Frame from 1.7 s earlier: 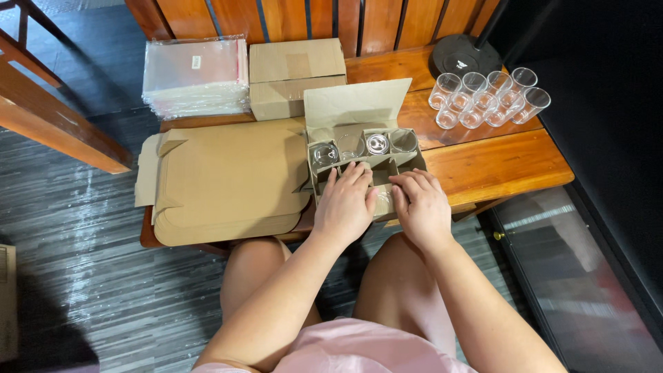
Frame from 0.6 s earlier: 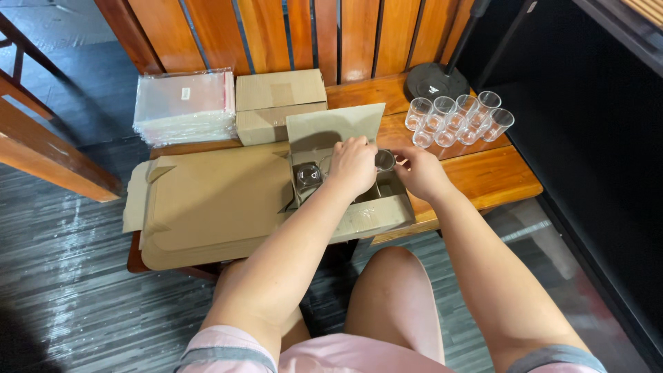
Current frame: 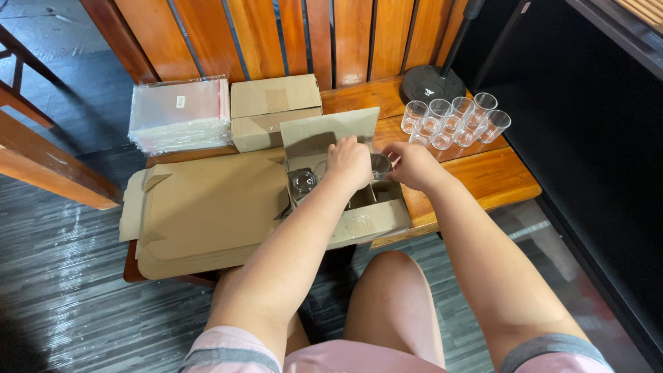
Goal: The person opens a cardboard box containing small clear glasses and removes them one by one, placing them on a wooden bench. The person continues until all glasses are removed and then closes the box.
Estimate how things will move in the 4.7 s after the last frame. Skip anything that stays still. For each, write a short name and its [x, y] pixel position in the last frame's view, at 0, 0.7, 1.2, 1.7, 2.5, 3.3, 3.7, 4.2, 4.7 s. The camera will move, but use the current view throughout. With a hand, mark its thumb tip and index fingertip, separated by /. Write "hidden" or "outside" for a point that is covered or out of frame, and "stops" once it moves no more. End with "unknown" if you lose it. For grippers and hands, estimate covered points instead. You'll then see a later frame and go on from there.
small clear glass: [380, 166] [381, 164] [407, 147] [473, 155] [502, 150] [504, 144] stops
left hand: [367, 176]/[364, 158] [375, 175]/[365, 157] [412, 163]/[401, 133] [481, 171]/[475, 137] [512, 164]/[494, 149] [515, 156]/[496, 143] [485, 176]/[483, 165] [341, 153]/[343, 147] [344, 165]/[344, 155]
right hand: [388, 179]/[383, 156] [389, 179]/[389, 152] [408, 166]/[421, 134] [466, 174]/[496, 143] [495, 155]/[517, 144] [491, 151]/[514, 139] [535, 159]/[544, 152] [392, 151]/[392, 145] [353, 169]/[355, 157]

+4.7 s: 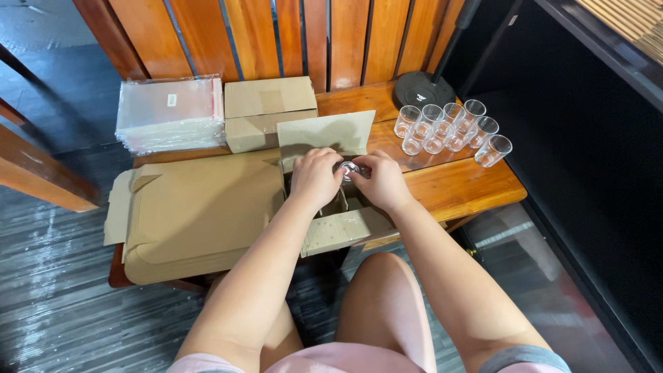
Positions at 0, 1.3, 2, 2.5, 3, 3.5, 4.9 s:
small clear glass: [349, 170] [349, 169] [376, 148] [427, 166] [460, 172] [469, 157] [473, 152]
left hand: [342, 171]/[342, 161] [342, 179]/[339, 166] [376, 153]/[351, 147] [433, 173]/[415, 164] [478, 185]/[461, 163] [489, 177]/[469, 152] [490, 168]/[472, 148]
right hand: [352, 175]/[354, 162] [342, 179]/[354, 161] [378, 156]/[396, 137] [425, 183]/[449, 162] [459, 180]/[484, 167] [463, 167]/[486, 157] [469, 163]/[488, 158]

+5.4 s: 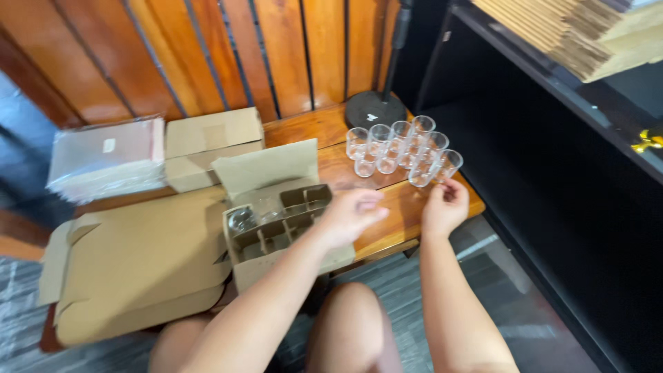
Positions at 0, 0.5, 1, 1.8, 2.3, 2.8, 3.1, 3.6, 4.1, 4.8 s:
small clear glass: [268, 209] [268, 209] [268, 209] [268, 206] [262, 197] [304, 179] [364, 184] [397, 181] [401, 174] [402, 170]
left hand: [387, 210]/[382, 194] [243, 209]/[239, 197] [251, 225]/[246, 203] [244, 229]/[242, 216] [251, 217]/[244, 202] [295, 199]/[288, 168] [358, 205]/[353, 173] [398, 201]/[386, 184] [405, 192]/[394, 175] [407, 189]/[391, 170]
right hand: [442, 187]/[446, 179] [336, 186]/[332, 181] [272, 210]/[262, 196] [272, 219]/[268, 199] [262, 213]/[265, 189] [298, 202]/[300, 169] [349, 208]/[365, 172] [387, 200]/[406, 182] [399, 192]/[413, 179] [403, 192]/[413, 179]

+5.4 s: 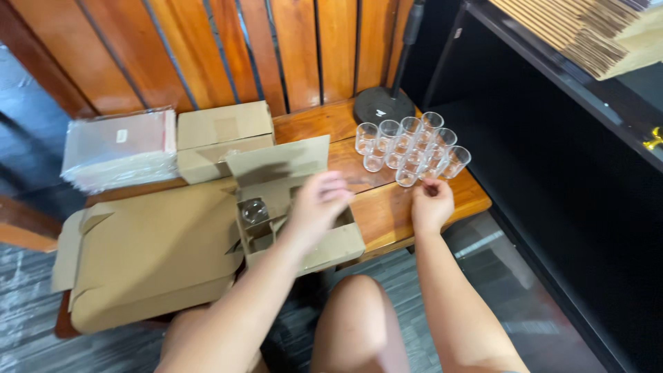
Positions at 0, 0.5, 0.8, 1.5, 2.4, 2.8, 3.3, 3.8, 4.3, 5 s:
small clear glass: [254, 211] [254, 211] [258, 213] [256, 211] [262, 181] [305, 180] [370, 186] [392, 177] [393, 173] [394, 172]
left hand: [351, 196]/[337, 174] [233, 219]/[225, 206] [241, 230]/[237, 216] [241, 231]/[237, 210] [248, 199]/[237, 189] [297, 192]/[300, 191] [371, 202]/[360, 182] [393, 196]/[381, 182] [395, 191]/[383, 179] [395, 183]/[379, 174]
right hand: [420, 187]/[424, 181] [342, 180]/[339, 173] [273, 214]/[262, 203] [250, 231]/[253, 209] [254, 198]/[268, 171] [299, 205]/[318, 170] [364, 205]/[383, 186] [382, 198]/[402, 182] [387, 196]/[402, 182] [393, 194]/[404, 184]

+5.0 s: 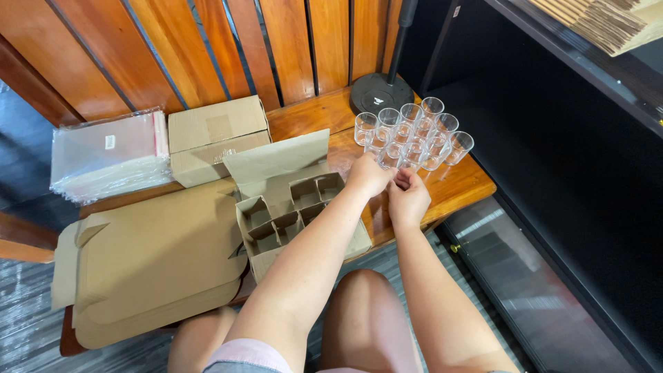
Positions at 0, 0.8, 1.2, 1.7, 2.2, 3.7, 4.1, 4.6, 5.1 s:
cardboard box with dividers: [292, 216] [292, 216] [299, 221] [299, 225] [299, 226] [365, 251] [449, 276] [455, 284] [485, 283]
left hand: [393, 170]/[376, 160] [230, 174]/[210, 151] [237, 190]/[234, 178] [248, 233]/[246, 218] [259, 222]/[231, 184] [341, 303]/[320, 270] [424, 345]/[414, 294] [433, 360]/[421, 306] [458, 349]/[444, 293]
right hand: [391, 181]/[402, 169] [384, 215]/[386, 211] [361, 236]/[366, 229] [352, 245]/[364, 243] [330, 262]/[335, 266] [396, 297]/[411, 273] [495, 345]/[505, 315] [505, 364]/[516, 333] outside/[547, 336]

